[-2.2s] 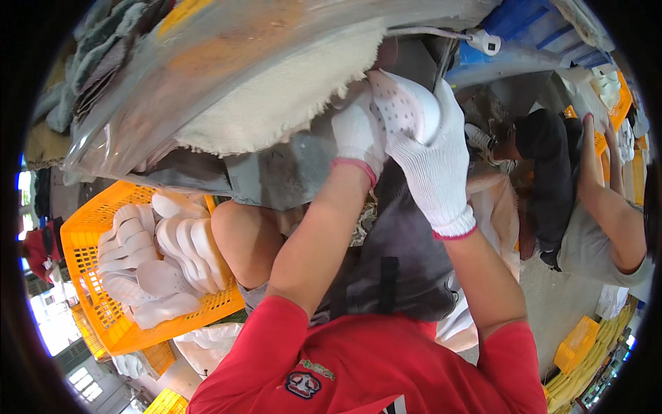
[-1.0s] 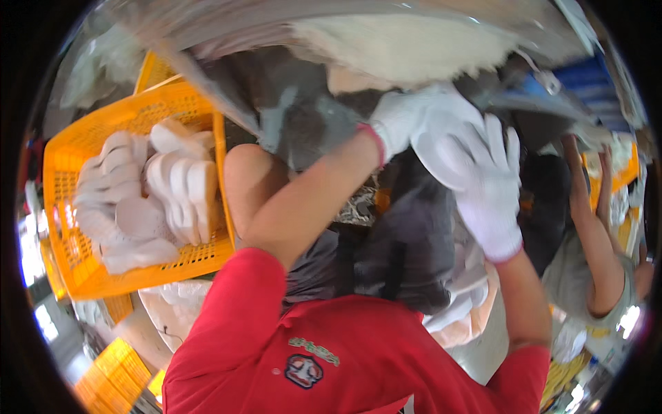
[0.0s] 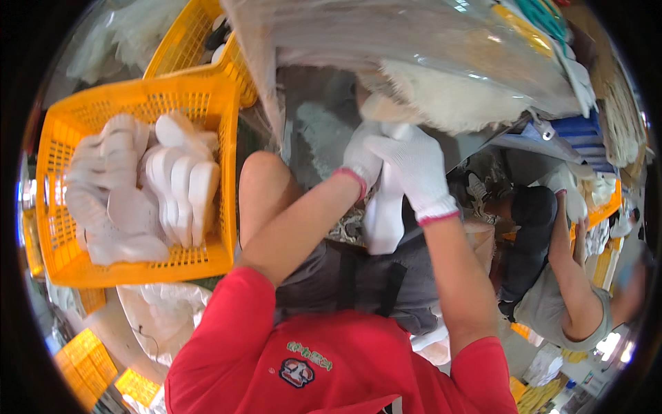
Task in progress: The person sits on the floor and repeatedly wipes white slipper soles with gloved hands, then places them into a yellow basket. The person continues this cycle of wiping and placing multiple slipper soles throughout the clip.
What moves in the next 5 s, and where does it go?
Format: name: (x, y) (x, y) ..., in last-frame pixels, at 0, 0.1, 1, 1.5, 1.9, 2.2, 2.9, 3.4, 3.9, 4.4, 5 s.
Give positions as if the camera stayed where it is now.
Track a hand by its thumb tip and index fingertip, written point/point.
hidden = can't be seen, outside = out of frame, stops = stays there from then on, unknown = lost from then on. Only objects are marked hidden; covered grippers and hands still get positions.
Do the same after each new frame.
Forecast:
white slipper sole: (387, 197) (390, 201) (384, 149) (386, 164) (384, 169) (391, 147) (390, 187) hidden hidden hidden hidden
white slipper sole: (204, 199) (204, 199) (204, 199) (204, 199) (204, 199) (204, 199) (204, 199) (204, 199) (204, 199) (199, 178) (293, 207)
left hand: (398, 131)/(395, 122) (385, 120)/(404, 131) (367, 97)/(385, 103) (381, 123)/(392, 123) (386, 130)/(393, 138) (373, 112)/(385, 116) (370, 123)/(372, 125) (424, 203)/(418, 201) (156, 170)/(149, 183) (189, 206)/(175, 195) (223, 163)/(233, 152)
right hand: (383, 159)/(386, 145) (373, 194)/(380, 164) (360, 172)/(393, 147) (365, 161)/(379, 128) (368, 227)/(390, 171) (383, 182)/(385, 142) (405, 221)/(400, 202) (443, 318)/(440, 316) (476, 286)/(472, 287) (444, 234)/(447, 238) (368, 285)/(380, 242)

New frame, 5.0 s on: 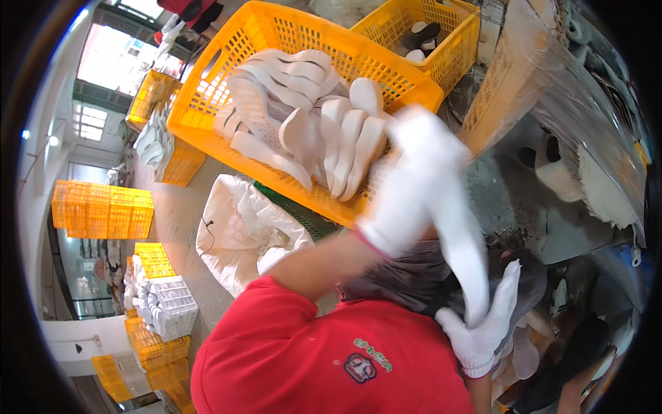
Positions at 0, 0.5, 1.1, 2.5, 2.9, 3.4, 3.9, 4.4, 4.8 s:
white slipper sole: (453, 212) (547, 291) (530, 217) (548, 211) (537, 264) (522, 224) (532, 211) (525, 233) (529, 211)
left hand: (450, 144)/(451, 143) (564, 239)/(565, 239) (523, 203)/(509, 180) (544, 202)/(524, 182) (563, 229)/(552, 234) (530, 174)/(548, 200) (530, 193)/(526, 182) (537, 158)/(549, 189) (544, 186)/(549, 176)
right hand: (465, 307)/(499, 276) (526, 329)/(550, 324) (583, 222)/(579, 216) (582, 225)/(593, 220) (577, 227)/(583, 217) (519, 252)/(532, 220) (533, 216)/(540, 206) (512, 225)/(519, 211) (519, 221)/(539, 210)

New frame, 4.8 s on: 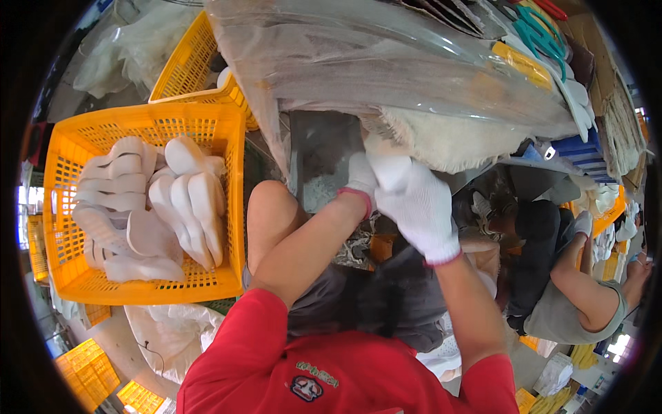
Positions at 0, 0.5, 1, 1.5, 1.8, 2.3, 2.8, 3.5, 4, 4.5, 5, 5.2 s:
white slipper sole: (391, 173) (398, 209) (394, 203) (400, 230) (461, 272) hidden hidden hidden hidden hidden hidden hidden
white slipper sole: (207, 215) (207, 215) (207, 215) (207, 215) (207, 215) (203, 210) (199, 205) (435, 251) (473, 194) (411, 178) (448, 219) (475, 210)
left hand: (394, 141)/(396, 126) (362, 144)/(386, 144) (386, 148)/(401, 155) (356, 147)/(377, 146) (401, 171)/(397, 202) (242, 196)/(231, 195) (200, 193)/(196, 189) (394, 229)/(366, 211) (440, 136)/(447, 136) (384, 168)/(353, 151) (441, 171)/(445, 175) (446, 155)/(448, 167)
right hand: (377, 203)/(395, 177) (372, 188)/(379, 166) (381, 247)/(394, 213) (415, 265)/(407, 246) (442, 322)/(444, 312) (465, 330)/(470, 325) (464, 254)/(463, 247) (468, 282)/(470, 261) (478, 216)/(493, 189) (456, 155)/(452, 152) (471, 220)/(473, 195) (465, 240)/(508, 207)

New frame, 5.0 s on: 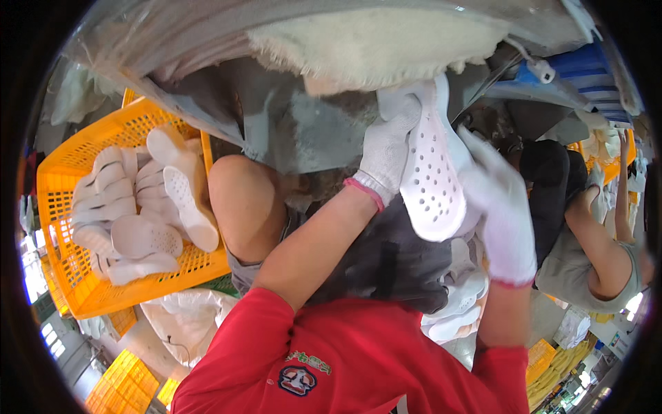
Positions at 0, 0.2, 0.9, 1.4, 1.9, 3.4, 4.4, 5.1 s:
white slipper sole: (429, 160) (458, 146) (413, 84) (379, 114) (429, 135) (376, 184) (353, 122) (357, 146)
left hand: (415, 106)/(424, 111) (421, 88)/(429, 103) (380, 65)/(380, 53) (383, 111)/(357, 106) (415, 85)/(423, 87) (358, 90)/(378, 92) (351, 90)/(367, 86) (360, 101)/(372, 103)
right hand: (453, 159)/(459, 130) (450, 186)/(505, 142) (426, 97)/(462, 70) (419, 80)/(420, 74) (438, 185)/(437, 149) (344, 172)/(354, 128) (332, 162)/(359, 139) (324, 203)/(352, 121)

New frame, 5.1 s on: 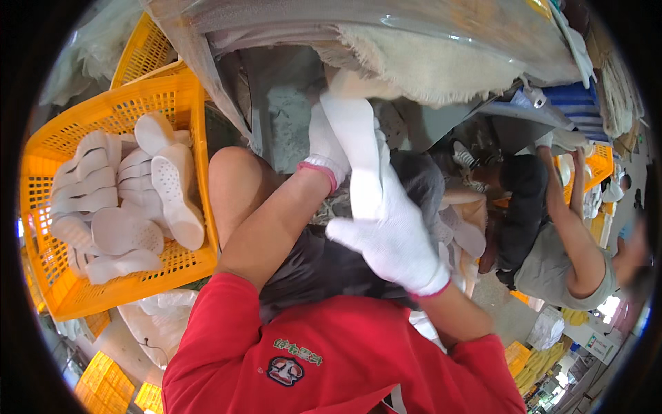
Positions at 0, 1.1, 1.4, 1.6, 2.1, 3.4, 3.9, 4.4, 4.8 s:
white slipper sole: (176, 201) (176, 201) (176, 201) (174, 179) (165, 230) (137, 228) (413, 190) (453, 146) (405, 102)
stack of white slipper soles: (138, 181) (138, 181) (138, 181) (138, 181) (184, 220) (132, 158) stops
left hand: (364, 107)/(375, 110) (384, 158)/(374, 158) (218, 164)/(204, 165) (196, 174)/(156, 174) (133, 247)/(130, 218) (174, 228)/(158, 210) (358, 197)/(362, 182) (414, 87)/(430, 89) (367, 95)/(349, 93)
right hand: (336, 201)/(366, 126) (460, 260)/(464, 254) (473, 238)/(477, 231) (460, 211)/(460, 201) (253, 328)/(219, 214) (335, 244)/(326, 212) (443, 240)/(448, 208) (456, 181)/(491, 149) (439, 113)/(442, 93)

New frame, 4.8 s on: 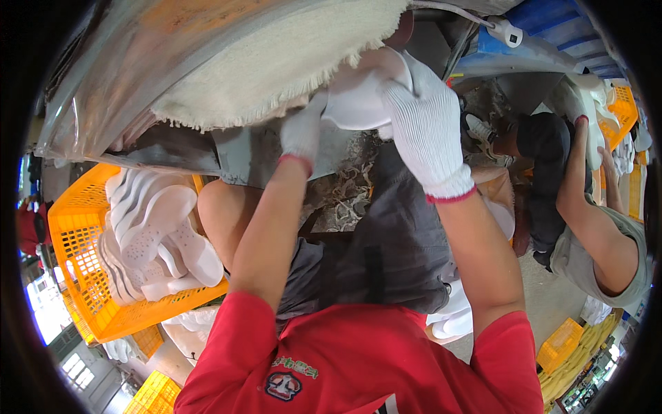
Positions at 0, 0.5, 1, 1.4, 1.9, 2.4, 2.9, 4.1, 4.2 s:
white slipper sole: (364, 91) (391, 144) (364, 84) (380, 152) (305, 131) (347, 186) (333, 174) (320, 172) (328, 181)
left hand: (332, 94)/(322, 95) (360, 93)/(377, 100) (333, 93)/(324, 94) (371, 89)/(377, 93) (291, 94)/(316, 92) (315, 104)/(335, 100) (300, 105)/(347, 103) (341, 100)/(342, 96) (338, 105)/(337, 100)
right hand: (390, 94)/(390, 69) (386, 129)/(409, 102) (382, 95)/(404, 77) (370, 153)/(366, 108) (311, 153)/(287, 115) (305, 156)/(301, 130) (319, 229)/(333, 179) (266, 203)/(273, 128) (262, 189)/(268, 138)

